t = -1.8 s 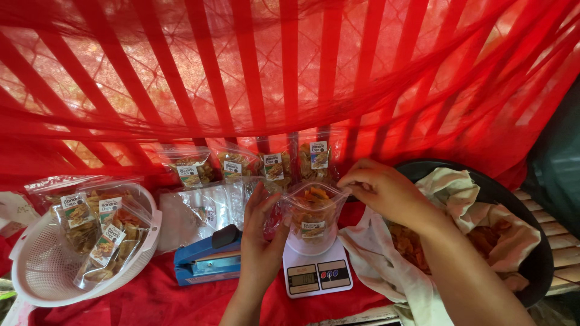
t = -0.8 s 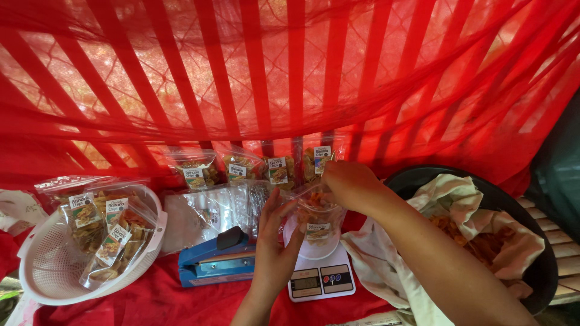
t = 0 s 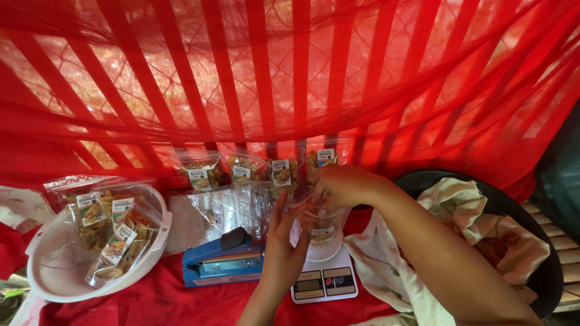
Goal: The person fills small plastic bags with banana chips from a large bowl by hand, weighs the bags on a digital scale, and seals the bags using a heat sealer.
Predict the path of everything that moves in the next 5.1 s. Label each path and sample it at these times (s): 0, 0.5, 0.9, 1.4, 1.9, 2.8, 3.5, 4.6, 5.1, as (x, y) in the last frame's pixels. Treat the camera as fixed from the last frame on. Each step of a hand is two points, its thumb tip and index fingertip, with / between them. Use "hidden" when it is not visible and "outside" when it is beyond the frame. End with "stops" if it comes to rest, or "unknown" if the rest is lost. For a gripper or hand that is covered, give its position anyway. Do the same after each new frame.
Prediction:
banana chip: hidden hidden hidden hidden hidden hidden hidden (320, 196) (469, 174)
left hand: (310, 226)/(305, 203) (310, 225)/(304, 204) (300, 220)/(295, 199) (296, 224)/(292, 200) (311, 223)/(308, 198) (289, 216)/(287, 195) (293, 215)/(290, 195) (310, 219)/(293, 182) (290, 207)/(286, 183)
right hand: (327, 211)/(313, 205) (335, 194)/(334, 191) (447, 179)/(446, 168) (356, 193)/(346, 184) (322, 204)/(314, 197) (396, 176)/(392, 169) (393, 197)/(389, 189) (324, 195)/(325, 191) (481, 175)/(478, 164)

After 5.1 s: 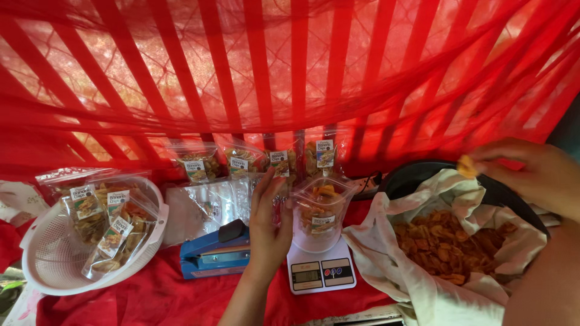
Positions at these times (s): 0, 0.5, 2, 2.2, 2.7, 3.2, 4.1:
clear zip bag of banana chips: (322, 210) (322, 210) (325, 217) (323, 217) (328, 211) (329, 217) (339, 225)
left hand: (288, 202)/(283, 178) (293, 202)/(288, 182) (332, 213)/(326, 200) (325, 206)/(320, 200) (322, 197)/(317, 191) (323, 199)/(318, 193) (335, 199)/(330, 194)
right hand: (478, 168)/(476, 158) (497, 184)/(498, 177) (345, 207)/(343, 197) (347, 200)/(346, 193) (345, 190)/(348, 188) (348, 192)/(342, 190) (351, 195)/(348, 192)

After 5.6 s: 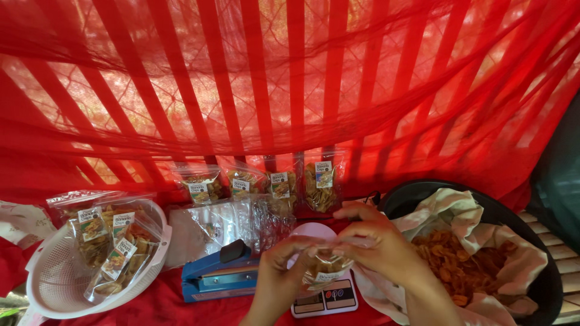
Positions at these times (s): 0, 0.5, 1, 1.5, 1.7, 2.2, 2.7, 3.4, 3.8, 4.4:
clear zip bag of banana chips: (326, 265) (309, 289) (296, 302) (295, 291) (298, 282) (296, 300) (256, 317) (249, 317) stops
left hand: (313, 250)/(319, 244) (280, 256)/(294, 259) (259, 266)/(275, 264) (264, 275)/(271, 256) (297, 284)/(291, 275) (285, 298)/(281, 270) (242, 314)/(251, 304) (233, 297)/(245, 295) stops
right hand: (337, 251)/(335, 242) (353, 253)/(353, 247) (325, 262)/(318, 261) (317, 253)/(312, 254) (327, 238)/(321, 240) (312, 257)/(308, 261) (276, 265)/(276, 276) (245, 260)/(229, 244) (246, 265)/(232, 255) (250, 265)/(235, 255)

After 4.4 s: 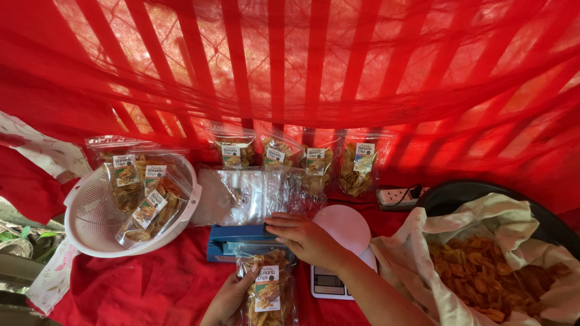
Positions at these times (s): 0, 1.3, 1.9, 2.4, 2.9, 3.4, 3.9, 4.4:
clear zip bag of banana chips: (267, 288) (267, 288) (268, 289) (267, 289) (268, 289) (266, 287) (277, 291) (284, 287)
left hand: (255, 266)/(266, 268) (256, 266)/(267, 267) (255, 266)/(267, 269) (254, 268)/(266, 273) (251, 271)/(264, 272) (255, 275)/(263, 269) (269, 291)/(269, 283) (274, 294)/(279, 275)
right hand: (279, 241)/(266, 229) (282, 241)/(269, 230) (284, 238)/(273, 233) (287, 234)/(272, 233) (289, 233)/(273, 234) (285, 236)/(272, 234) (272, 227)/(262, 211) (293, 260)/(296, 261)

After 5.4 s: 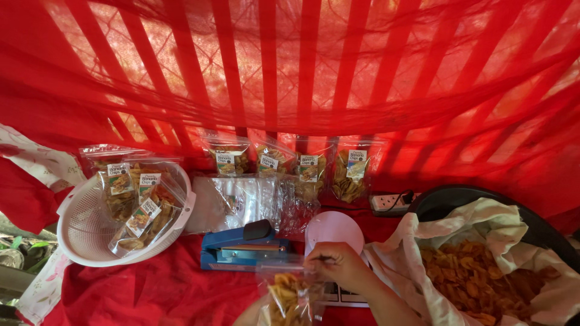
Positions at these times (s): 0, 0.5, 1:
clear zip bag of banana chips: (289, 294) (280, 296) (276, 297)
left hand: (268, 284)/(298, 283) (265, 287)/(275, 270) (262, 279)/(271, 268)
right hand: (308, 266)/(307, 265) (299, 244)/(295, 233) (269, 247)/(256, 232)

